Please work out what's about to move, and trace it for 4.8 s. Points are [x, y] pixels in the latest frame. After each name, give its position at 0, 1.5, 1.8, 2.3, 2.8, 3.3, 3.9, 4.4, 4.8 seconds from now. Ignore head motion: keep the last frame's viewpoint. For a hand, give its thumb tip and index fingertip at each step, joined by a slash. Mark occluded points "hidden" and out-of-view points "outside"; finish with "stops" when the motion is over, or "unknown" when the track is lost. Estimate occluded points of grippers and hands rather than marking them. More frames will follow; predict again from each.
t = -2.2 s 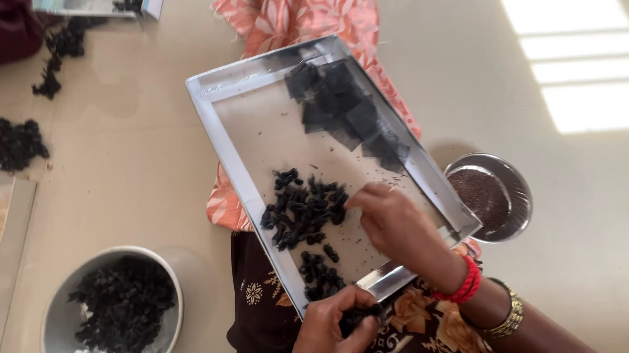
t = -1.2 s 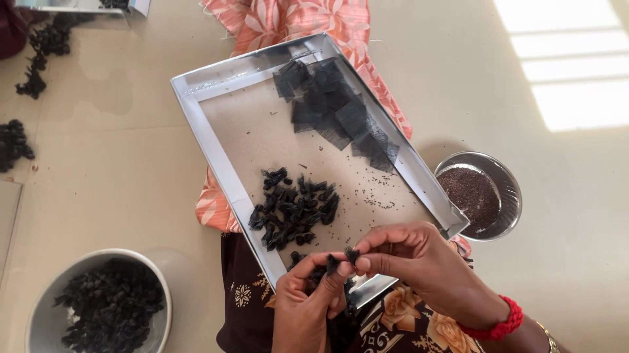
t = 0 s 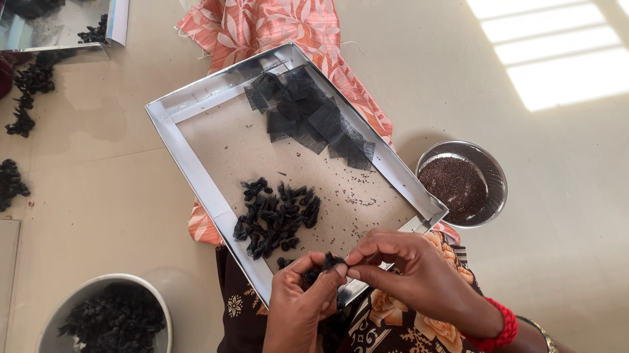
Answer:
black fabric bud garland: [320, 275] [319, 271] [328, 273] [324, 270] [322, 274] [314, 265] [306, 271] [321, 274] [319, 280]
left hand: [340, 266]/[338, 265] [335, 257]/[338, 254] [346, 269]/[347, 265] [338, 253]/[342, 250] [340, 265]/[338, 266] [332, 255]/[333, 259] [310, 257]/[316, 254] [337, 265]/[332, 262] [341, 273]/[345, 269]
right hand: [356, 274]/[348, 266] [367, 296]/[363, 312] [367, 249]/[351, 252] [370, 310]/[363, 318] [394, 267]/[395, 274] [361, 264]/[322, 231] [508, 216]/[480, 228] [370, 294]/[358, 295] [360, 255]/[335, 218]

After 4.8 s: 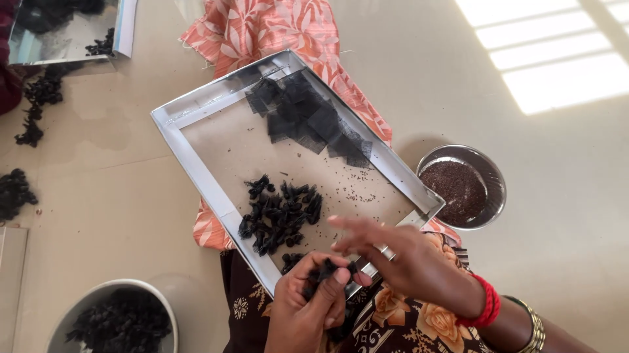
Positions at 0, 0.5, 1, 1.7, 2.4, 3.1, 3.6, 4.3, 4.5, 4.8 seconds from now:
black fabric bud garland: [320, 277] [311, 269] [257, 263] [260, 256] [321, 271] [308, 271] [306, 264] [307, 263] [297, 265] [301, 269]
left hand: [341, 269]/[345, 266] [324, 260]/[331, 257] [267, 258]/[277, 257] [279, 250]/[289, 247] [338, 268]/[341, 267] [322, 262]/[322, 259] [322, 255]/[319, 253] [319, 259]/[327, 255] [311, 260]/[318, 257] [325, 262]/[323, 262]
right hand: [359, 252]/[333, 216] [357, 281]/[326, 272] [519, 207]/[512, 218] [488, 255]/[465, 242] [360, 308]/[332, 257] [374, 254]/[344, 219] [399, 236]/[380, 226] [357, 282]/[325, 276] [443, 228]/[416, 231] [509, 239]/[495, 247]

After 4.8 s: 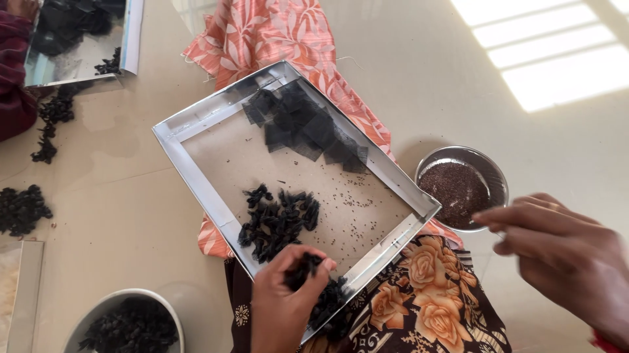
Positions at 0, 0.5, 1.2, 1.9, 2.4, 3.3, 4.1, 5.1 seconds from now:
black fabric bud garland: [303, 272] [340, 299] [313, 295] [295, 276] [304, 267] [305, 256] [315, 255] [318, 256]
small black fabric bud: hidden hidden [302, 230] [311, 265] [329, 250] [324, 249] [333, 252] [342, 249]
left hand: [326, 264]/[325, 264] [354, 306]/[348, 300] [330, 290]/[333, 297] [314, 261]/[323, 259] [327, 258]/[332, 255] [323, 252]/[321, 249] [329, 253]/[329, 249] [337, 252]/[337, 249]
right hand: [515, 240]/[501, 247] [397, 197]/[388, 188] [307, 237]/[310, 234] [319, 267]/[311, 264] [332, 256]/[327, 218] [342, 250]/[338, 257] [358, 233]/[355, 241] [385, 216]/[372, 196]

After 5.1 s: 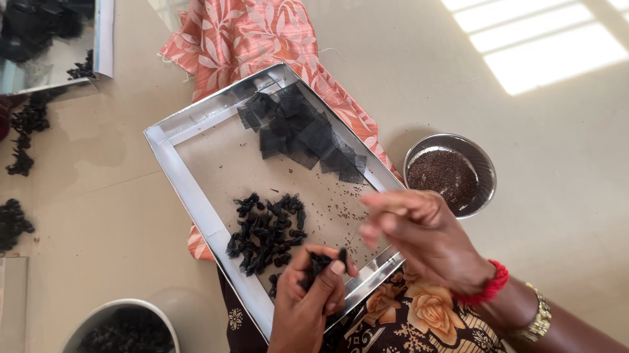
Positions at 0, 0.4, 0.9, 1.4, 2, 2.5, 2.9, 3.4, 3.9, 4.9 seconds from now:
black fabric bud garland: [318, 268] [300, 261] [293, 267] [304, 269] [302, 269] [295, 275] [319, 296] [319, 284] [317, 273] [315, 272]
left hand: [337, 263]/[337, 259] [312, 253]/[316, 247] [306, 259]/[313, 255] [324, 261]/[328, 259] [316, 261]/[319, 259] [311, 269]/[319, 266] [341, 297]/[346, 298] [339, 286]/[347, 277] [336, 267]/[340, 264] [331, 264]/[335, 267]
right hand: [385, 224]/[371, 205] [353, 254]/[318, 228] [468, 196]/[456, 207] [361, 288]/[342, 283] [355, 262]/[325, 236] [423, 236]/[396, 233] [499, 224]/[479, 240] [481, 227]/[459, 231] [405, 279]/[390, 263] [355, 266]/[348, 260]

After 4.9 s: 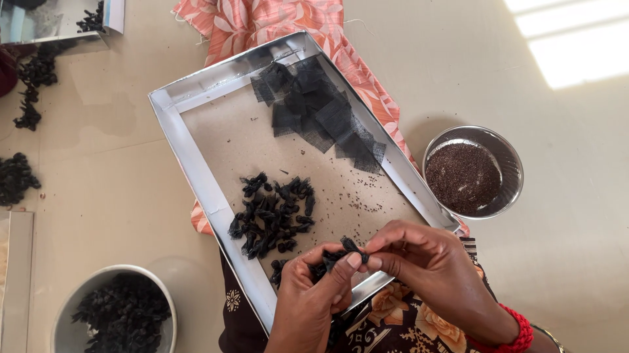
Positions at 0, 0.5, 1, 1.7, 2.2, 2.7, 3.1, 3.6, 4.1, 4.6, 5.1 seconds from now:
black fabric bud garland: [332, 262] [330, 260] [334, 259] [334, 257] [338, 278] [341, 283] [343, 280] [342, 274] [334, 272] [337, 275] [333, 284]
left hand: [351, 255]/[355, 258] [354, 255]/[355, 260] [350, 252]/[354, 258] [353, 257]/[359, 259] [357, 284]/[373, 286] [360, 288]/[374, 276] [367, 284]/[377, 276] [365, 276]/[366, 266] [352, 266]/[366, 258] [358, 275]/[365, 263] [345, 285]/[353, 276]
right hand: [376, 260]/[370, 252] [373, 258]/[367, 252] [377, 261]/[367, 249] [377, 265]/[365, 235] [393, 263]/[374, 267] [405, 265]/[392, 265] [409, 265]/[395, 271] [376, 275]/[352, 235] [392, 293]/[358, 287] [392, 302]/[368, 278] [565, 234]/[551, 244]

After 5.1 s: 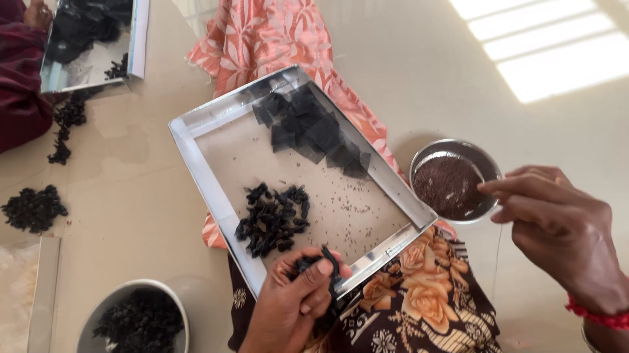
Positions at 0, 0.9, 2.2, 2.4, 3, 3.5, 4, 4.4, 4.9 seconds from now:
black fabric bud garland: [314, 265] [328, 259] [340, 267] [335, 266] [337, 278] [338, 271] [337, 291] [264, 277] [317, 283]
left hand: [325, 265]/[332, 258] [341, 254]/[344, 251] [329, 249]/[350, 256] [356, 274]/[354, 262] [374, 286]/[353, 277] [360, 271]/[362, 267] [369, 294]/[364, 290] [288, 264]/[290, 259] [339, 275]/[339, 282]
right hand: [508, 210]/[495, 219] [366, 268]/[352, 236] [376, 253]/[363, 252] [372, 260]/[365, 258] [367, 259]/[362, 275] [369, 273]/[367, 272] [400, 290]/[396, 289] [541, 240]/[538, 241] [414, 206]/[396, 196]

